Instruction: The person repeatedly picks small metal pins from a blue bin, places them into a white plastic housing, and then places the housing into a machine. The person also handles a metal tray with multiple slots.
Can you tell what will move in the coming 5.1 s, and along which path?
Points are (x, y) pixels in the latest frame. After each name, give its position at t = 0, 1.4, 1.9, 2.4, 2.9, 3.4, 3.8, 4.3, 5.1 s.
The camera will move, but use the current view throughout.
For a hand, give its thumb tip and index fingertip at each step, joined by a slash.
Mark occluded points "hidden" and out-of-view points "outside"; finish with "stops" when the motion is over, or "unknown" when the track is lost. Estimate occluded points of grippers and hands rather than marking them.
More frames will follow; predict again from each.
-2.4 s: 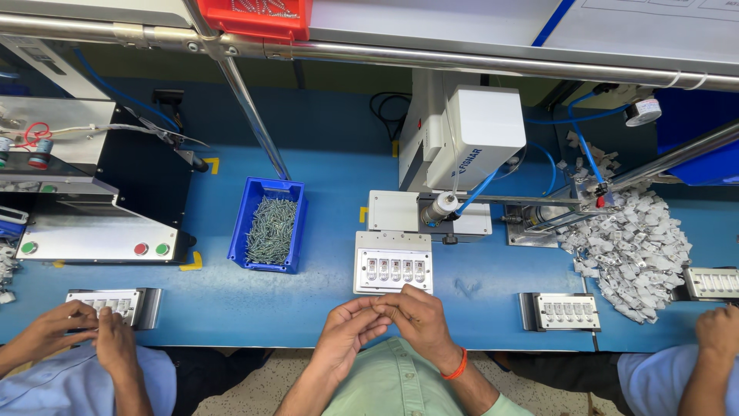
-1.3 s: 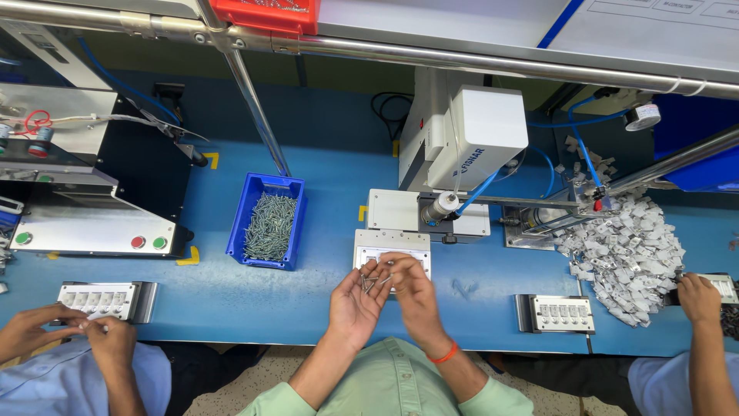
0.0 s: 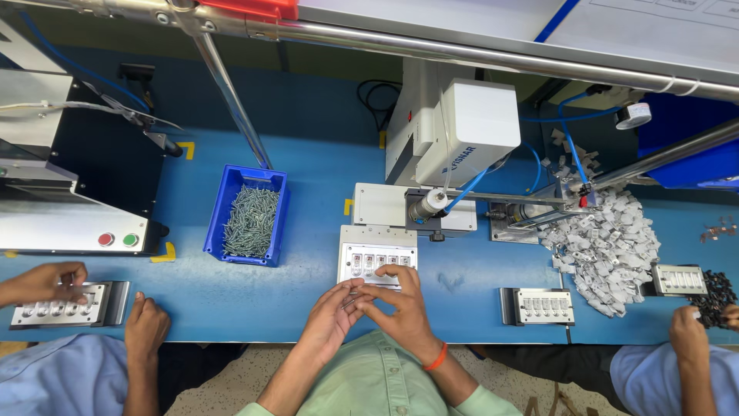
handful of small metal pins: (352, 299) (353, 304) (360, 304) (360, 305) (361, 305) (344, 308) (334, 310) (352, 291) hidden
left hand: (346, 284)/(361, 281) (356, 297)/(368, 302) (361, 294)/(375, 300) (335, 291)/(349, 313) (361, 300)/(365, 327) (332, 305)/(337, 303) (335, 307)/(345, 300) (354, 297)/(362, 280) (327, 302)/(336, 295)
right hand: (364, 308)/(365, 290) (379, 294)/(376, 281) (370, 309)/(371, 298) (386, 266)/(386, 261) (365, 310)/(362, 298) (375, 267)/(376, 261) (366, 271)/(363, 257) (361, 301)/(357, 290) (359, 262)/(359, 258)

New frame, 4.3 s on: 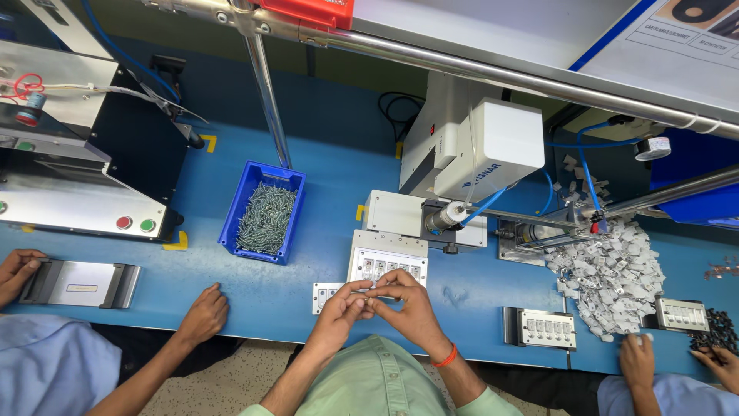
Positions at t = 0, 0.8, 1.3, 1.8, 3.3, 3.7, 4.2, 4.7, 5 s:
slotted metal tray: (388, 272) (388, 272) (384, 272) (284, 245) (66, 283) stops
slotted metal tray: (342, 298) (342, 298) (342, 298) (342, 298) (517, 286) stops
slotted metal tray: (548, 328) (548, 328) (548, 328) (548, 328) (548, 328) (548, 329) (405, 282) (391, 275) (394, 278)
left hand: (363, 300)/(373, 285) (334, 302)/(343, 297) (339, 314)/(340, 299) (278, 251)/(281, 241) (288, 298)/(284, 297) (317, 301)/(311, 292) (368, 318)/(344, 277) (372, 320)/(357, 278) (373, 323)/(350, 283)
right hand: (371, 304)/(369, 293) (370, 266)/(371, 262) (382, 293)/(383, 250) (321, 321)/(313, 275) (531, 320)/(526, 294) (543, 345)/(536, 306) (414, 310)/(416, 265) (394, 303)/(394, 251) (465, 250)/(468, 239)

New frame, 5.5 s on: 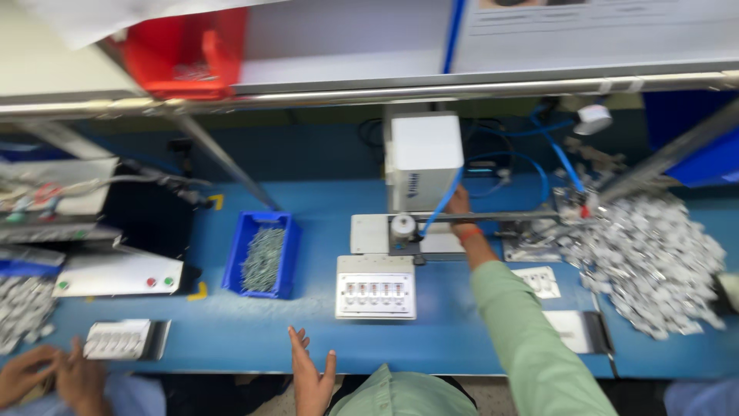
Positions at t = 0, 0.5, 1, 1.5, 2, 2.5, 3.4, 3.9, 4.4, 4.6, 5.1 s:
left hand: (332, 351)/(287, 328) (266, 277)/(253, 266) (271, 263)/(266, 256) (252, 260)/(255, 259) (256, 258)/(262, 250) (262, 259)/(262, 246) (263, 266)/(256, 250) (256, 266)/(257, 251) (249, 261)/(255, 254) (254, 272)/(261, 261) (247, 266)/(256, 261)
right hand: (441, 179)/(436, 171) (415, 342)/(422, 313) (402, 365)/(412, 321) stops

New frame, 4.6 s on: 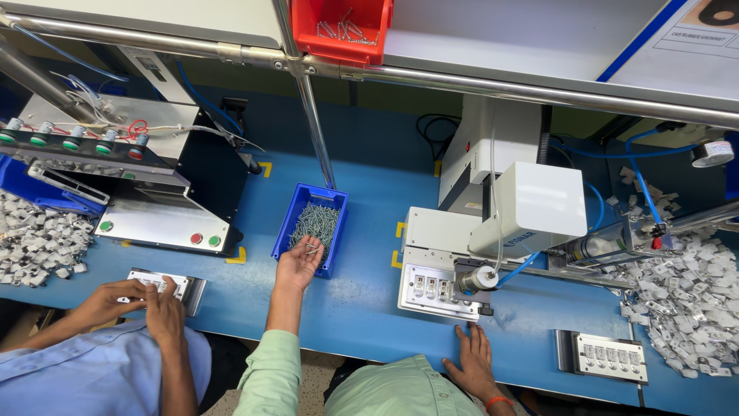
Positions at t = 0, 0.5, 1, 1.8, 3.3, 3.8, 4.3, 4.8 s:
handful of small metal pins: (309, 250) (306, 251) (326, 253) (405, 298) (405, 315) (446, 317) (450, 319) (454, 320)
left hand: (304, 245)/(309, 235) (297, 237)/(306, 234) (327, 248)/(326, 235) (403, 294)/(401, 288) (405, 313)/(405, 303) (432, 313)/(436, 304) (434, 312)/(438, 307) (451, 327)/(453, 327)

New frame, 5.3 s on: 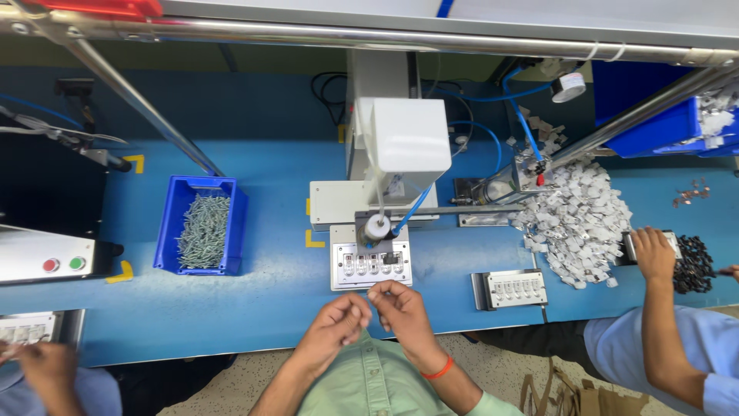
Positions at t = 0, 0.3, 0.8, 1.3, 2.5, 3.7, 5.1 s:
handful of small metal pins: (352, 311) (334, 314) (307, 318) (322, 305) (295, 309) (313, 298) (309, 298)
left hand: (359, 308)/(366, 315) (340, 308)/(354, 307) (314, 315)/(322, 313) (328, 307)/(335, 310) (307, 312)/(303, 302) (312, 305)/(316, 297) (310, 304)/(315, 295)
right hand: (372, 295)/(368, 296) (382, 269)/(382, 262) (350, 262)/(349, 261) (330, 308)/(327, 299) (334, 265)/(335, 264) (322, 295)/(320, 296) (312, 302)/(311, 294)

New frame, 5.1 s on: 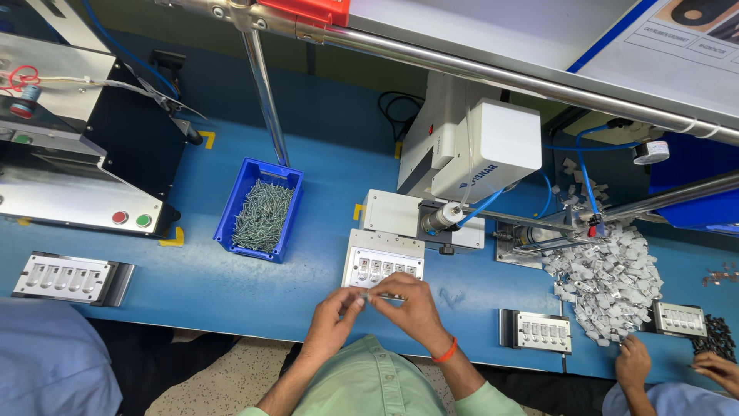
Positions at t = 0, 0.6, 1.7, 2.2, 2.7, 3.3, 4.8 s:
slotted metal tray: (385, 272) (385, 272) (299, 260) (259, 229) (249, 216) (253, 204) (253, 204)
slotted metal tray: (543, 332) (543, 332) (543, 332) (543, 332) (543, 332) (543, 332) (495, 323)
left hand: (360, 301)/(365, 293) (335, 301)/(339, 294) (294, 270)/(296, 256) (252, 238)/(255, 230) (244, 223)/(245, 215) (243, 232)/(232, 237) (328, 316)/(333, 316)
right hand: (372, 299)/(371, 291) (371, 267)/(372, 261) (324, 318)/(327, 257) (391, 340)/(390, 313) (490, 347)/(502, 309) (479, 346)/(472, 321) (479, 346)/(485, 301)

